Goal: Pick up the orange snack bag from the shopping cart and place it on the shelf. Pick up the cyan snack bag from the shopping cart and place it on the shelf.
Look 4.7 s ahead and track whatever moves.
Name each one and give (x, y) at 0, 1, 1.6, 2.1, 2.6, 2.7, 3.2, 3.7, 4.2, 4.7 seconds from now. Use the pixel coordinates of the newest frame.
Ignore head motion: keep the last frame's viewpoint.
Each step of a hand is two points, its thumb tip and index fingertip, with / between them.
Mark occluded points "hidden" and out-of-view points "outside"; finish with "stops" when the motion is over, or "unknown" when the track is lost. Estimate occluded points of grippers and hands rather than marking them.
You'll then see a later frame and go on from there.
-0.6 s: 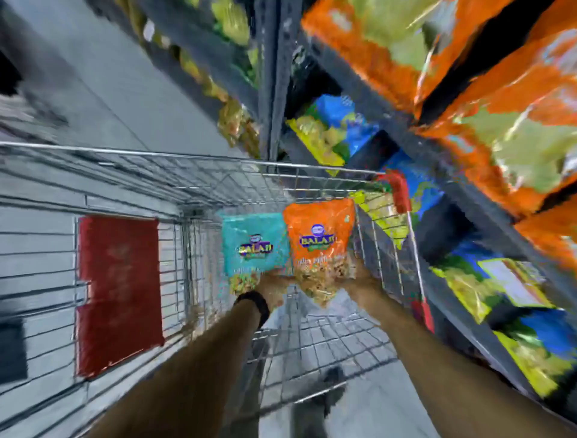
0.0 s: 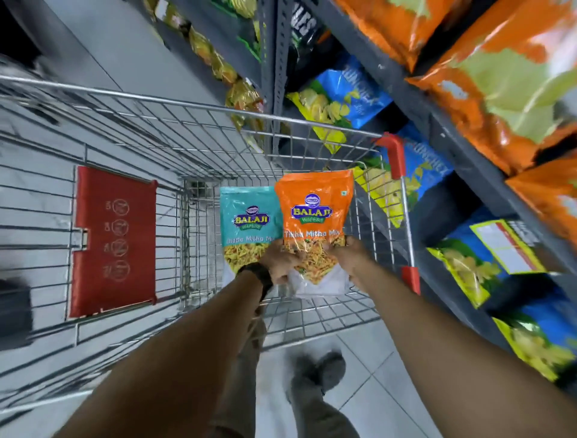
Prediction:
cyan Balaji snack bag: (251, 235) (251, 235) (251, 235) (251, 235) (251, 235) (251, 235) (247, 238) (228, 215) hidden hidden

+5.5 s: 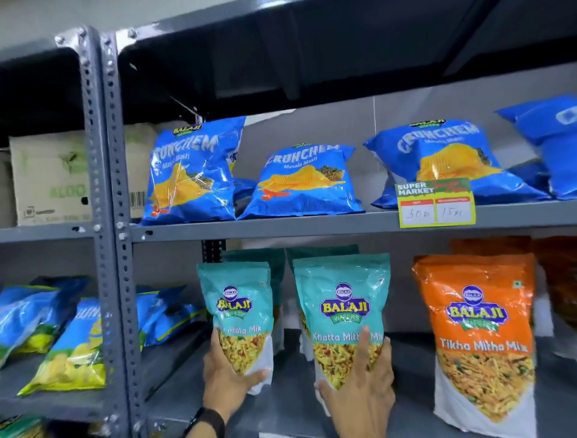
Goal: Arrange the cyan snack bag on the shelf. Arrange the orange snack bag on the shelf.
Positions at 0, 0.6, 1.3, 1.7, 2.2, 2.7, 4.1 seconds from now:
orange Balaji snack bag: (480, 343) (480, 343) (480, 343) (480, 343) (480, 343) (541, 333) (573, 338)
cyan Balaji snack bag: (343, 330) (322, 331) (329, 322) (348, 334) stops
cyan Balaji snack bag: (239, 323) (235, 330) (244, 321) (262, 333) stops
left hand: (274, 375)/(217, 327) (268, 384)/(206, 331) (278, 381)/(216, 332) (292, 375)/(239, 342) outside/(466, 341) outside/(540, 338) outside
right hand: (303, 401)/(361, 330) (288, 392)/(333, 329) (295, 389)/(339, 330) (356, 394)/(404, 335) outside outside outside

